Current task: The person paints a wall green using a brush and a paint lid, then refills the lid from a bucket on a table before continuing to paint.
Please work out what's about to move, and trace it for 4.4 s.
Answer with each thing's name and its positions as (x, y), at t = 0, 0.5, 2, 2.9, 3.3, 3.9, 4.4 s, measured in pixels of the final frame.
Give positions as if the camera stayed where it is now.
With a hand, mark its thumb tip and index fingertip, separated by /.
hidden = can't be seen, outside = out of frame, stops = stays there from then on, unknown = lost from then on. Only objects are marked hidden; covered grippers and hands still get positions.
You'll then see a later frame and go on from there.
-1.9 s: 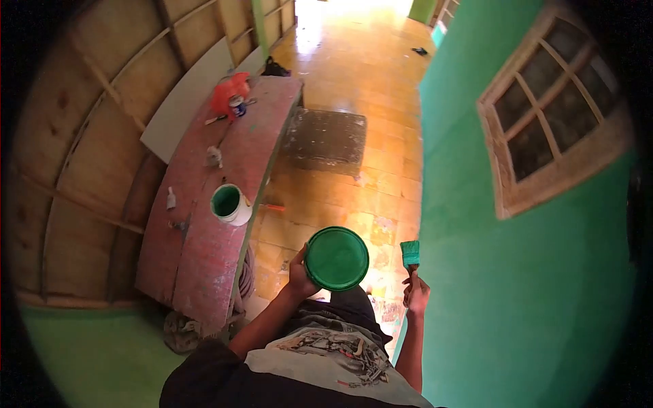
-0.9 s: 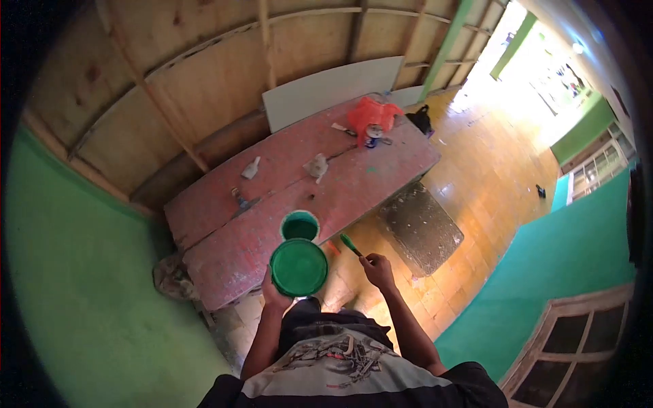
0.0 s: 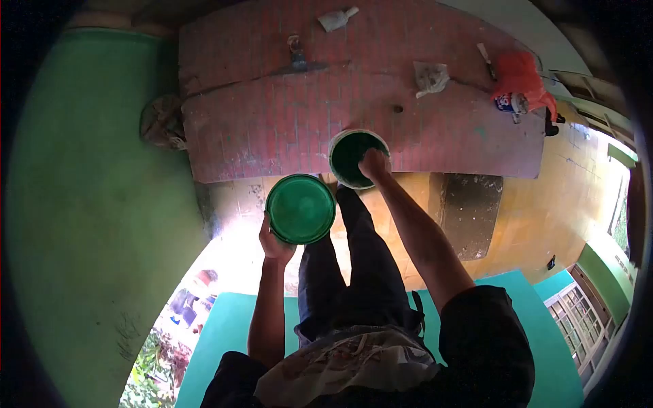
round green paint lid: (300, 209) (298, 220) (289, 222) (277, 220) (282, 208) (314, 186) (312, 187)
paintbrush with orange handle: (362, 163) hidden hidden (351, 162) (360, 176) (383, 199) (319, 214)
left hand: (265, 212)/(285, 201) (262, 226)/(283, 214) (253, 230)/(273, 216) (242, 231)/(260, 215) (247, 211)/(267, 197) (272, 177)/(302, 165) (249, 177)/(294, 163)
right hand: (361, 155)/(365, 156) (340, 168)/(341, 166) (343, 166)/(347, 160) (353, 163)/(355, 162) (368, 176)/(369, 184) (394, 209)/(389, 209) (334, 222)/(328, 225)

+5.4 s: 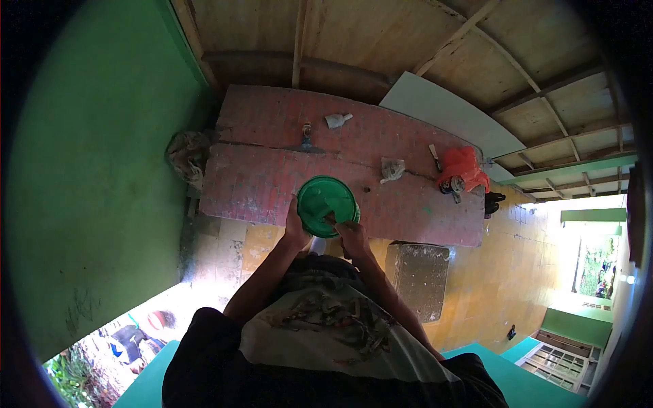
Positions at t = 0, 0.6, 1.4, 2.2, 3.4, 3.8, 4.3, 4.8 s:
round green paint lid: (326, 206) (328, 207) (323, 195) (320, 196) (315, 189) (311, 177) stops
paintbrush with orange handle: (330, 219) (335, 221) (342, 195) (338, 207) (341, 192) (339, 209) (339, 213) (342, 216)
left hand: (292, 195)/(315, 191) (295, 194)/(317, 192) (289, 181)/(310, 178) (287, 184)/(304, 178) (282, 175)/(300, 171) (276, 172)/(294, 164) (272, 173)/(289, 164) (271, 174)/(289, 164)
right hand: (338, 222)/(336, 228) (343, 224)/(342, 232) (352, 210)/(348, 193) (348, 216)/(337, 203) (351, 204)/(350, 202) (348, 216)/(341, 220) (349, 217)/(343, 221) (354, 224)/(350, 230)

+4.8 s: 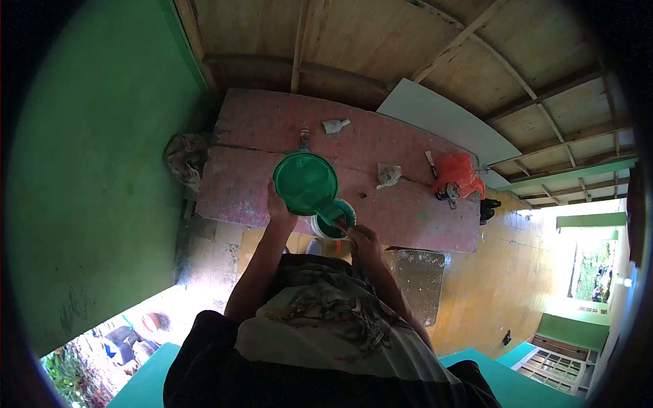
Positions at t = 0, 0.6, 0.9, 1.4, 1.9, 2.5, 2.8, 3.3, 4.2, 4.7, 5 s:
round green paint lid: (305, 184) (303, 184) (307, 182) (309, 180) (304, 179) (305, 179) (306, 180) (310, 194) (185, 272) (160, 339) (184, 369)
paintbrush with orange handle: (340, 221) (344, 224) (348, 210) (325, 217) (326, 221) (337, 224) (356, 214) (362, 199) (226, 238) (141, 286) (140, 323)
left hand: (270, 179)/(289, 169) (270, 180)/(285, 172) (274, 178)/(290, 169) (274, 178)/(291, 169) (272, 180)/(288, 170) (272, 180)/(288, 169) (271, 181)/(286, 170) (271, 192)/(288, 180) (158, 289)/(170, 271) (160, 363)/(154, 346) (194, 392)/(182, 378)
right hand: (351, 229)/(347, 235) (361, 231)/(359, 240) (351, 221)/(348, 209) (329, 234)/(327, 212) (334, 237)/(329, 219) (345, 234)/(340, 221) (367, 220)/(365, 215) (378, 200)/(381, 208) (244, 240)/(249, 244) (145, 280)/(148, 280) (144, 316)/(141, 316)

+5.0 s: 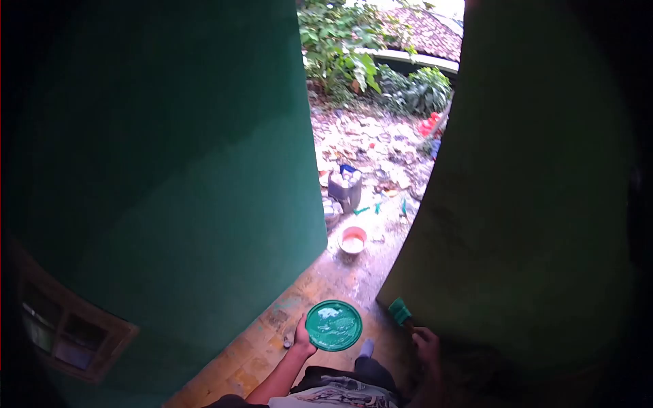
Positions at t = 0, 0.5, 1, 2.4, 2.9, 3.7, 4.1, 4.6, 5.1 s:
round green paint lid: (334, 325) (336, 310) (316, 273) (312, 228) (311, 222) (305, 210) (300, 211) (301, 210) (306, 212)
paintbrush with orange handle: (407, 322) (388, 249) (366, 190) (289, 7) outside hidden hidden hidden (290, 30)
left hand: (303, 313)/(323, 310) (302, 307)/(320, 298) (285, 275)/(301, 265) (285, 236)/(292, 225) (282, 230)/(294, 221) (276, 220)/(288, 211) (270, 220)/(282, 210) (272, 220)/(284, 208) (276, 222)/(289, 208)
right hand: (413, 336)/(413, 329) (398, 258)/(396, 254) (367, 182)/(367, 184) (297, 10)/(302, 11) outside outside outside (296, 6)/(294, 3) (301, 37)/(296, 33)

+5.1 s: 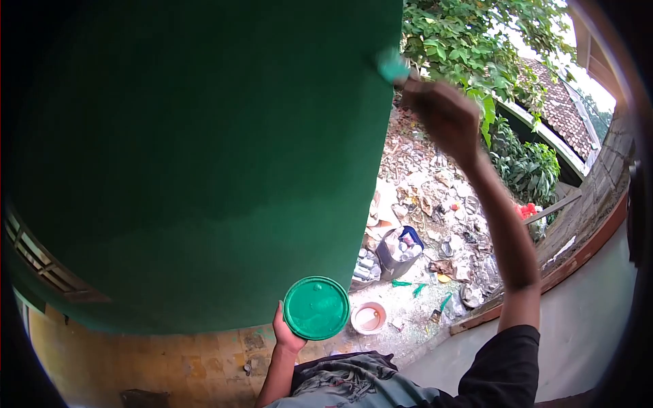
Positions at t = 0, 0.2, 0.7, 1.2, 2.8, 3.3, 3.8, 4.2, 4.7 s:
paintbrush with orange handle: (402, 79) (379, 180) (386, 114) (411, 103) (399, 188) (411, 64) (423, 1) (402, 61) (389, 120)
right hand: (414, 97)/(409, 89) (389, 187)/(386, 185) (396, 135)/(394, 125) (415, 129)/(416, 121) (407, 179)/(410, 186) (426, 76)/(427, 78) (422, 23)/(417, 14) (415, 71)/(412, 70) (405, 126)/(405, 128)

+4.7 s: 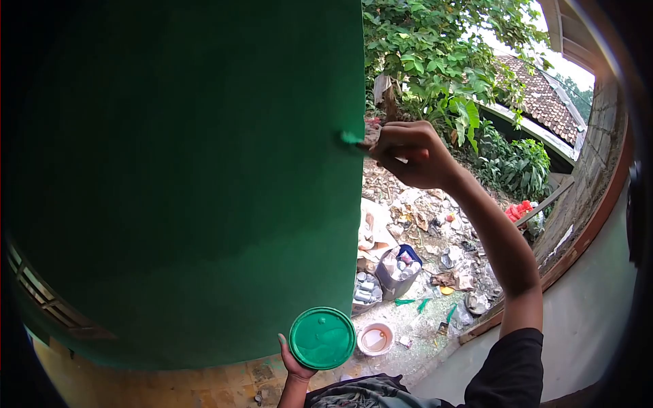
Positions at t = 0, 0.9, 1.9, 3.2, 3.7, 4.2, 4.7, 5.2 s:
paintbrush with orange handle: (364, 145) (356, 118) (318, 206) (340, 227) (349, 207) (347, 227) (356, 259) (367, 230)
right hand: (379, 149)/(379, 150) (363, 119)/(367, 123) (329, 211)/(341, 214) (349, 246)/(343, 240) (356, 228)/(353, 223) (356, 238)/(354, 236) (363, 256)/(365, 256) (372, 243)/(374, 245)

